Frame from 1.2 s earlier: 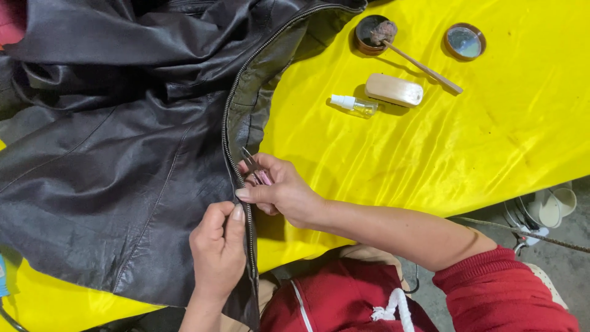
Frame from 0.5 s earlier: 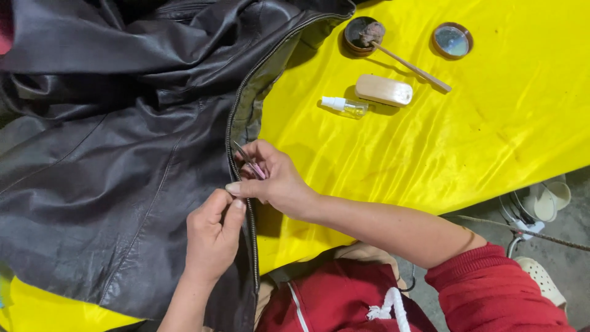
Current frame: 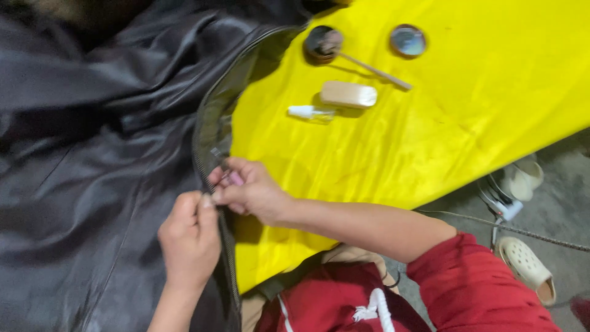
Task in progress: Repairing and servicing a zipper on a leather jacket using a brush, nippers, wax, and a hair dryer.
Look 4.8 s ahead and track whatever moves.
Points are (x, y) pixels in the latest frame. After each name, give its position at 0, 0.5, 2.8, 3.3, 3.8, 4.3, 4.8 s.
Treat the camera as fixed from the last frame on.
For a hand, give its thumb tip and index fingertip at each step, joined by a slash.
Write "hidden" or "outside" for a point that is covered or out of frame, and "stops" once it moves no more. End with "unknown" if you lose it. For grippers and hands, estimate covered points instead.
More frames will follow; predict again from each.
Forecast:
black leather jacket: (106, 152) (108, 169) (135, 165) (84, 173) (62, 180) (104, 193) (117, 139)
pink thread nippers: (229, 170) (226, 166) (305, 163) stops
left hand: (203, 203)/(204, 208) (208, 206)/(206, 212) (258, 312)/(251, 302) unknown
right hand: (211, 198)/(213, 182) (213, 191)/(213, 162) (262, 172)/(249, 172) (226, 101)/(216, 94) (212, 68)/(191, 57) (170, 161)/(146, 138) (140, 171)/(120, 127)

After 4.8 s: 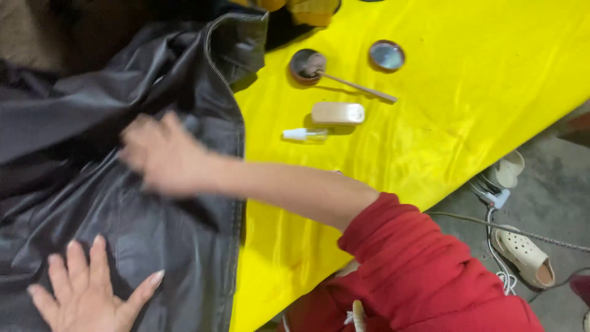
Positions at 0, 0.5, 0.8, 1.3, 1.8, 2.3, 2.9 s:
black leather jacket: (115, 175) (135, 167) (147, 178) (84, 220) (82, 255) (90, 255) (96, 243)
wooden-handled wax applicator brush: (350, 84) (350, 84) (350, 84) (319, 71) (282, 234) (288, 252) (290, 194)
left hand: (158, 275)/(95, 241) (108, 259)/(56, 248) (181, 307)/(155, 277) outside/(220, 287) outside/(234, 318) outside/(221, 330) outside/(235, 314)
right hand: (140, 204)/(115, 161) (251, 294)/(210, 261) (277, 169)/(242, 166) (317, 77)/(295, 60) (268, 251)/(235, 267) (266, 281)/(237, 289) (277, 202)/(239, 217)

